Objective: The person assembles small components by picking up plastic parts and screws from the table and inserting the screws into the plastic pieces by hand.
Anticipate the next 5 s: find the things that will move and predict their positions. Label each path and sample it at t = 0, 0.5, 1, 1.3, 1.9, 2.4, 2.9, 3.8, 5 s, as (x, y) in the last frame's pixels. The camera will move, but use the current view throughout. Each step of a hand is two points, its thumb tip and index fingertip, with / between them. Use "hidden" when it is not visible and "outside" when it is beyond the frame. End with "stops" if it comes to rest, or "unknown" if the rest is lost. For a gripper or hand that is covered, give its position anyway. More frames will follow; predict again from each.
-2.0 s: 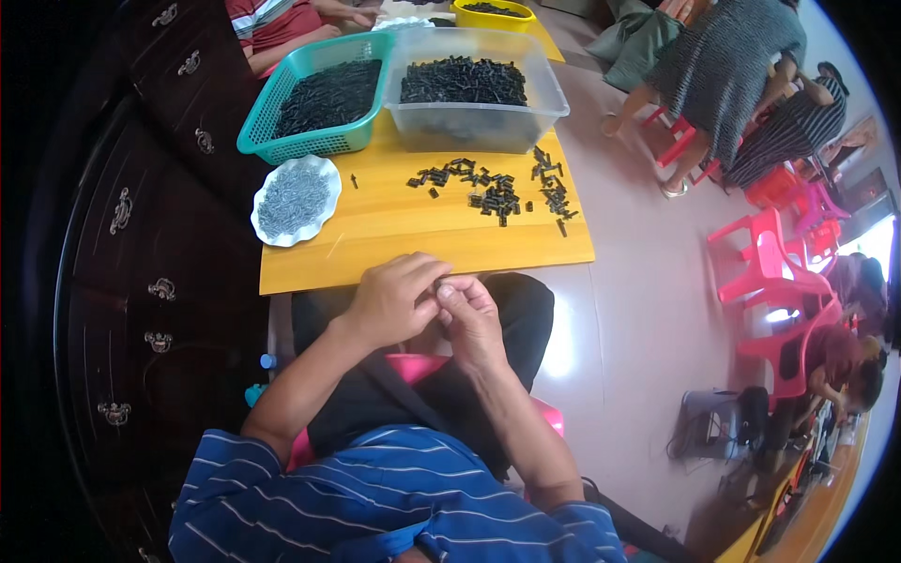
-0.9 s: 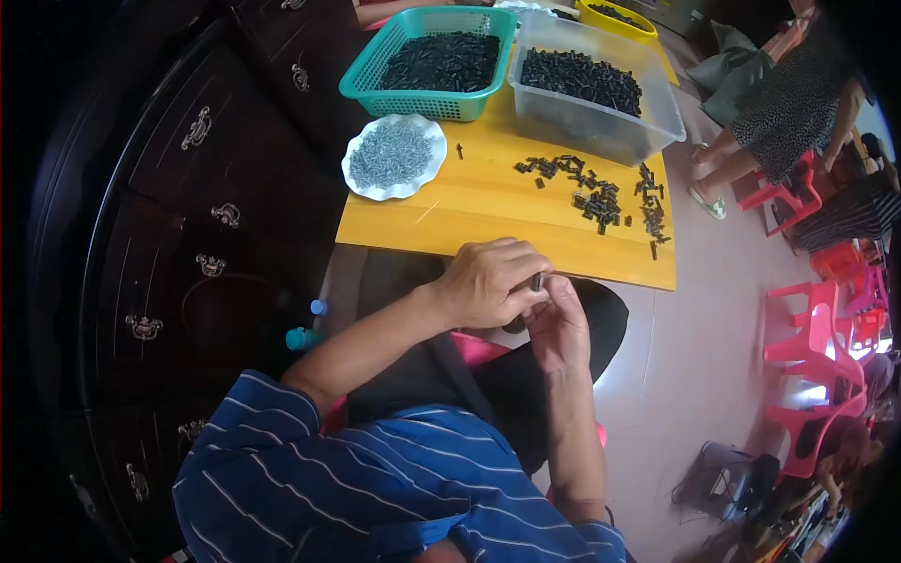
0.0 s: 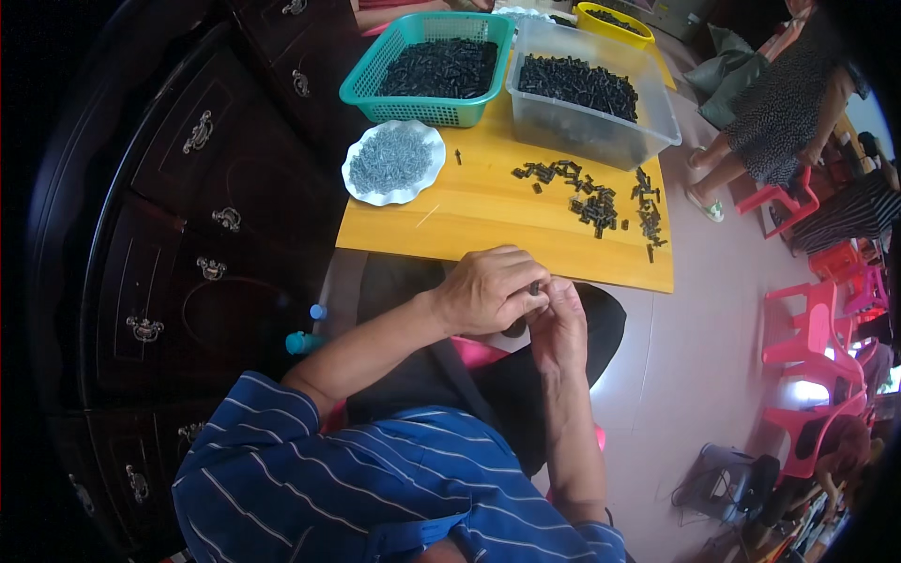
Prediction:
left hand: (540, 294)/(540, 280) (536, 295)/(538, 281) (537, 286)/(535, 271) (538, 284)/(536, 266) (508, 150)/(518, 146) (493, 127)/(501, 131) (472, 80)/(473, 64) (519, 176)/(520, 170) (512, 175)/(512, 174)

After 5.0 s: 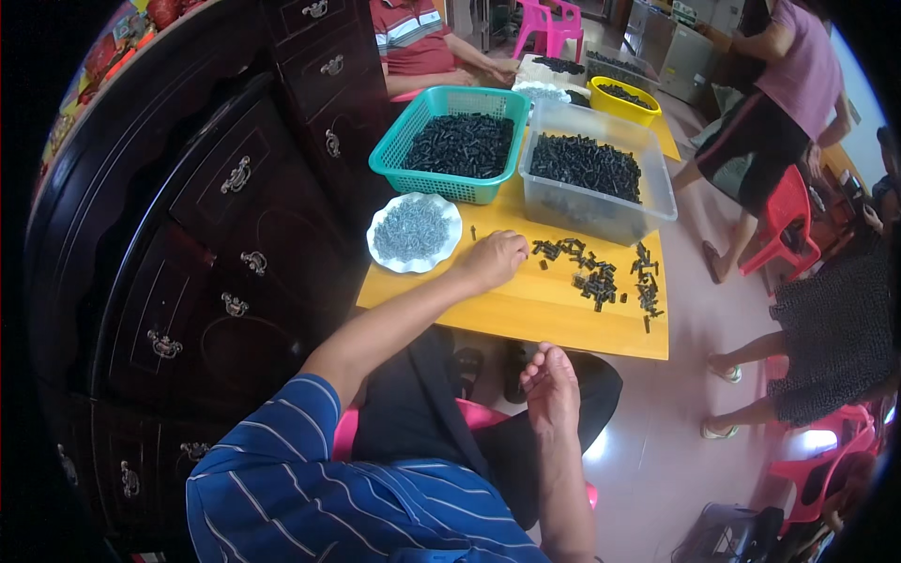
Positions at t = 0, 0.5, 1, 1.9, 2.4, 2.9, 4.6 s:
small black plastic piece: hidden (516, 262) (516, 291) (515, 350) (513, 355) (511, 355) hidden
left hand: (521, 251)/(521, 250) (510, 242)/(511, 242) (516, 259)/(512, 255) (509, 349)/(516, 342) (504, 352)/(511, 347) (504, 352)/(511, 349) (481, 316)/(488, 310)
right hand: (557, 347)/(545, 343) (554, 347)/(548, 343) (552, 347)/(546, 343) (528, 352)/(524, 347) (522, 355)/(524, 349) (515, 360)/(520, 357) (519, 352)/(521, 338)

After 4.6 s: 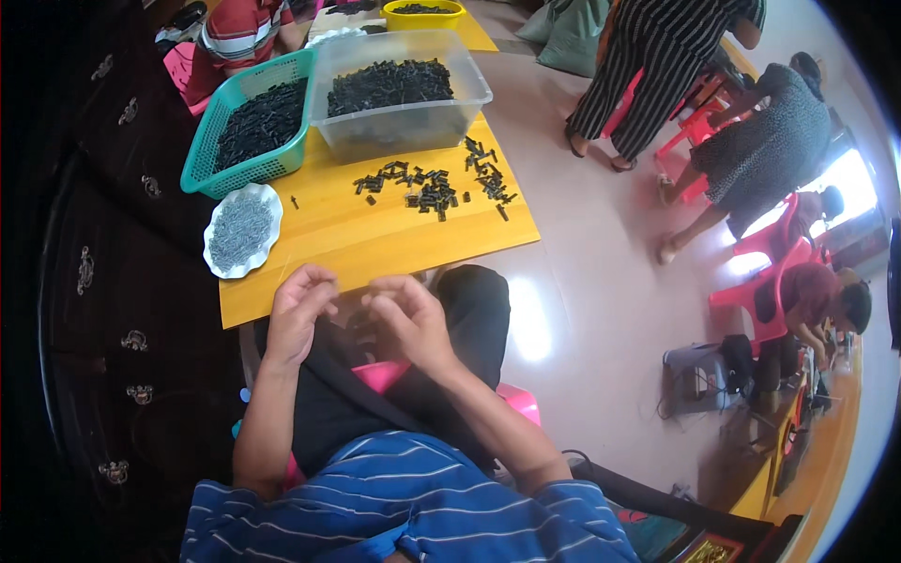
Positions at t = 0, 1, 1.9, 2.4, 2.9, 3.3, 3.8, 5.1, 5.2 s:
left hand: (327, 280)/(333, 270) (372, 287)/(374, 281) (363, 287)/(363, 283) (367, 294)/(366, 268) (390, 301)/(397, 273) (395, 298)/(395, 279) (398, 296)/(397, 279) (384, 213)/(384, 199) (394, 202)/(397, 189)
right hand: (379, 297)/(376, 283) (388, 297)/(384, 292) (380, 297)/(380, 293) (378, 296)/(365, 298) (408, 281)/(390, 278) (410, 279)/(389, 279) (411, 283)/(393, 280) (388, 298)/(377, 295) (387, 298)/(376, 295)

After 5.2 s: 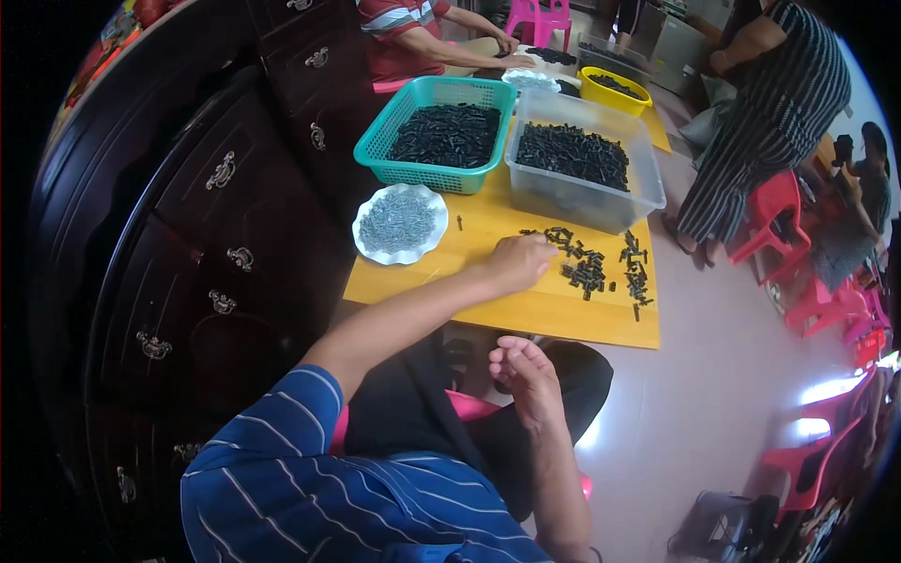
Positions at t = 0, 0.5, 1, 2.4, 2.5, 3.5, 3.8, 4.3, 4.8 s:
left hand: (546, 262)/(552, 252) (565, 260)/(563, 260) (529, 232)/(527, 233) (502, 335)/(500, 334) (503, 333)/(501, 334) (490, 312)/(486, 307) (488, 311)/(484, 307) (489, 312)/(484, 309) (496, 296)/(491, 295)
right hand: (514, 346)/(504, 339) (513, 345)/(504, 339) (515, 344)/(505, 338) (521, 335)/(518, 341) (523, 330)/(520, 337) (600, 271)/(602, 269) (595, 290)/(597, 285) (583, 287)/(586, 283) (582, 322)/(583, 323)

